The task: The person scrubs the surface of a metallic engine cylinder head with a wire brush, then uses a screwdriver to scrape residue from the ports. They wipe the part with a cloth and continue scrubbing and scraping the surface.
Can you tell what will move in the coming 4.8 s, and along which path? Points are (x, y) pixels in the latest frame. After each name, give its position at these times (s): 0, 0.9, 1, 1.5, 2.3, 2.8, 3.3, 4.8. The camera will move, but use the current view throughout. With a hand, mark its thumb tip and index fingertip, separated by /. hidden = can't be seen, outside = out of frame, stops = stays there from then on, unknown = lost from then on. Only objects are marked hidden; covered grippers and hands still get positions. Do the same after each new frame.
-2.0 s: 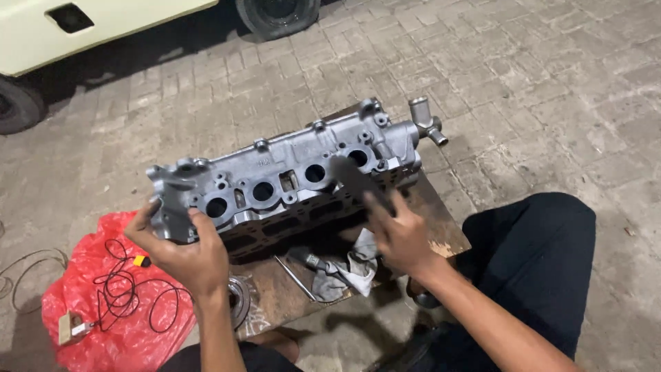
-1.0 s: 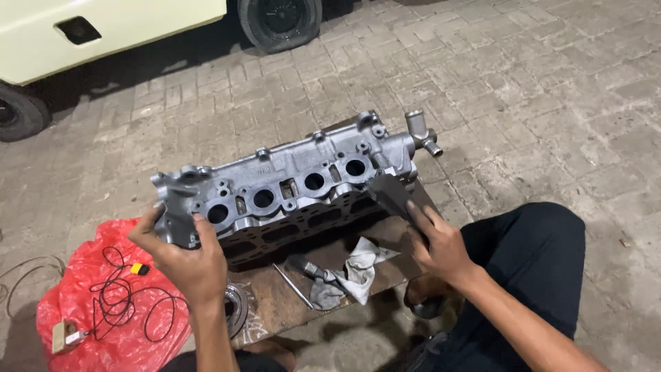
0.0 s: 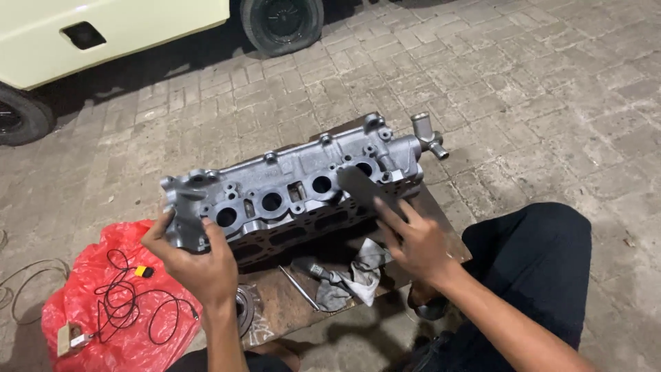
wire brush with dark handle: (376, 203) (382, 213) (380, 204) (378, 188) (376, 196) (381, 228) (386, 232) (390, 227)
right hand: (386, 226)/(376, 200) (377, 232)/(387, 203) (373, 225)/(383, 197) (365, 215)/(380, 186) (369, 228)/(382, 194) (372, 249)/(389, 220) (377, 254)/(389, 225) (387, 255)/(388, 242)

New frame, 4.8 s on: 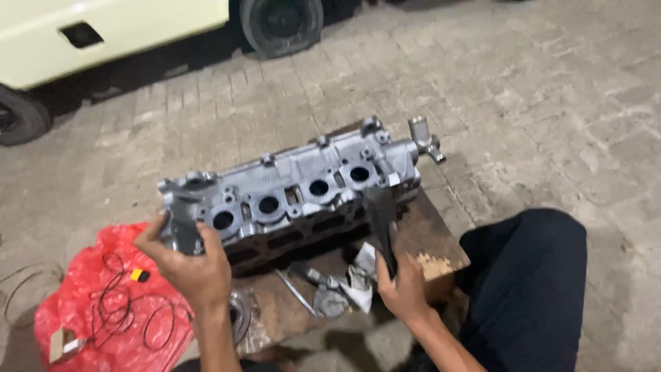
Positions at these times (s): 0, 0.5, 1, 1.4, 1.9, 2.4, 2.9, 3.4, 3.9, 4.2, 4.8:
metal engine cylinder head: (294, 196) (294, 201) (295, 197) (293, 200) (294, 199) (297, 202) stops
wire brush with dark handle: (383, 230) (368, 208) (431, 265) (443, 270) (442, 268) (441, 272) (421, 275) (397, 260) (387, 277) stops
thin metal screwdriver-like scraping tool: (295, 292) (295, 292) (295, 292) (295, 292) (295, 292) (295, 292) (295, 292) (295, 292) (295, 292) (285, 288) (420, 221)
left hand: (201, 228)/(164, 217) (202, 233)/(166, 222) (203, 232)/(167, 221) (199, 230)/(162, 219) (197, 229)/(162, 219) (199, 231)/(162, 219) (206, 236)/(165, 222) (207, 242)/(167, 225) (201, 238)/(163, 222) stops
right hand: (380, 259)/(381, 246) (366, 240)/(374, 197) (426, 291)/(436, 262) (437, 289)/(438, 267) (437, 285)/(434, 265) (437, 288)/(441, 263) (420, 300)/(429, 267) (415, 279)/(393, 247) (309, 331)/(307, 311) (314, 305)/(295, 284) (425, 228)/(423, 215)

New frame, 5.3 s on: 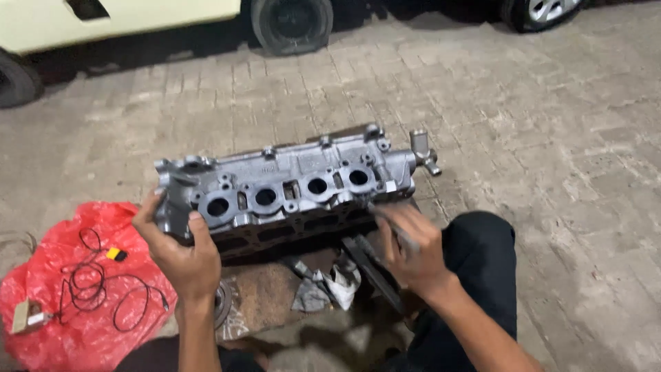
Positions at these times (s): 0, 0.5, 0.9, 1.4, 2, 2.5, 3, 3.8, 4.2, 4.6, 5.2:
thin metal screwdriver-like scraping tool: (397, 228) (412, 230) (393, 234) (411, 218) (386, 244) (395, 227) (389, 231) (404, 223) (389, 231) (369, 232) (387, 218)
left hand: (197, 209)/(161, 193) (196, 213)/(163, 195) (198, 212)/(164, 194) (195, 213)/(162, 195) (193, 221)/(161, 196) (191, 222)/(159, 196) (191, 220)/(159, 196) (193, 223)/(163, 199) stops
right hand: (380, 214)/(373, 205) (391, 218)/(384, 207) (380, 211)/(371, 211) (394, 217)/(384, 230) (366, 238)/(363, 229) (373, 215)/(367, 221) (372, 219)/(370, 214) (390, 212)/(383, 212) (374, 217)/(373, 215) (378, 223)/(373, 220) (375, 212)/(370, 208)

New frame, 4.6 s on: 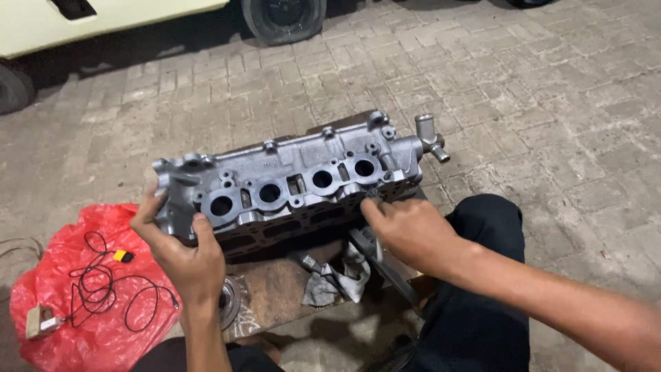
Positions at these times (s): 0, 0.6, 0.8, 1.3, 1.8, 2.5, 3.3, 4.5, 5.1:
metal engine cylinder head: (297, 186) (300, 186) (299, 184) (299, 184) (298, 188) (300, 190) (306, 188) (302, 164) (292, 169)
thin metal screwdriver-like scraping tool: (378, 223) (396, 208) (421, 235) (403, 208) (394, 209) (417, 214) (461, 269) (451, 154) (435, 159)
left hand: (197, 222)/(163, 195) (201, 226)/(168, 199) (202, 224)/(168, 199) (199, 221)/(164, 193) (201, 223)/(168, 196) (206, 216)/(169, 201) (142, 233)/(143, 197) (211, 205)/(179, 203) (163, 234)/(172, 197)
right hand: (386, 213)/(381, 211) (383, 202)/(378, 199) (398, 221)/(393, 225) (379, 202)/(377, 203) (400, 203)/(404, 211) (401, 198)/(396, 210) (455, 254)/(443, 266) (435, 152)/(428, 160) (422, 153)/(414, 160)

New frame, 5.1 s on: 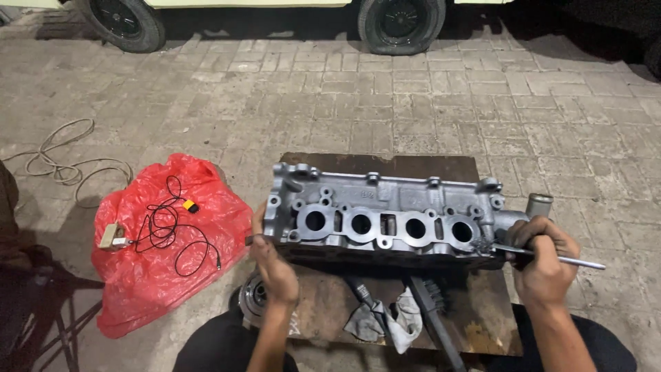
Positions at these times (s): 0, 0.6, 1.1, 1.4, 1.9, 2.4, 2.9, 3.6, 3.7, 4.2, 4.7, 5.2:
metal engine cylinder head: (390, 215) (386, 215) (388, 216) (387, 219) (388, 217) (389, 217) (389, 217) (392, 217) (391, 219) (384, 226) (380, 227) (377, 222)
thin metal screwdriver-like scraping tool: (545, 256) (533, 256) (532, 258) (523, 259) (528, 263) (529, 263) (528, 264) (532, 264) (532, 264) (544, 273) (429, 269) hidden
right hand: (530, 242)/(520, 248) (522, 243)/(508, 247) (518, 243)/(501, 247) (511, 241)/(494, 241) (514, 248)/(502, 249) (514, 248)/(501, 249) (513, 248)/(502, 252) (518, 249)/(505, 251) (516, 246)/(505, 251) (534, 253)/(519, 255) (408, 259)/(390, 246) (377, 280)/(363, 230)

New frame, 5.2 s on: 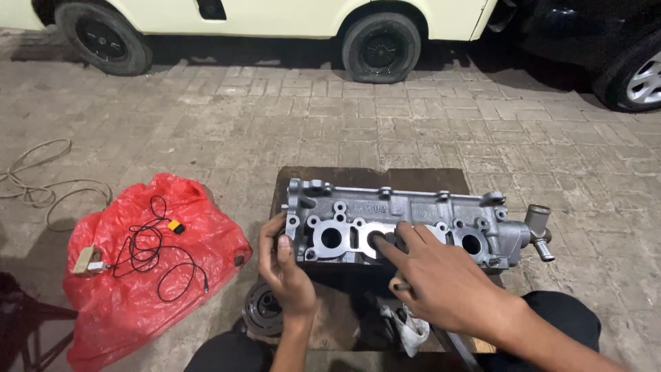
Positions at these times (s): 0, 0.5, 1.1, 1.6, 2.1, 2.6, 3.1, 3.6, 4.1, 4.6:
metal engine cylinder head: (399, 225) (399, 226) (396, 226) (401, 232) (407, 232) (403, 232) (387, 260) (400, 229) (405, 232) (407, 232)
thin metal screwdriver-like scraping tool: hidden hidden hidden (451, 239) (477, 241) (478, 209) (457, 225) (443, 230) (398, 248) (388, 237)
left hand: (284, 241)/(291, 217) (285, 242)/(292, 218) (283, 241)/(291, 218) (284, 243)/(290, 217) (283, 248)/(289, 223) (278, 249)/(286, 227) (225, 337)/(239, 309) (282, 254)/(285, 228) (290, 246)/(295, 222) (286, 245)/(293, 222)
right hand: (398, 282)/(381, 235) (398, 277)/(384, 236) (390, 268)/(379, 241) (434, 230)/(412, 218) (448, 232)/(434, 235) (487, 201)/(469, 194) (453, 228)/(455, 218) (447, 224)/(429, 216) (391, 250)/(385, 238) (379, 243)/(370, 226)

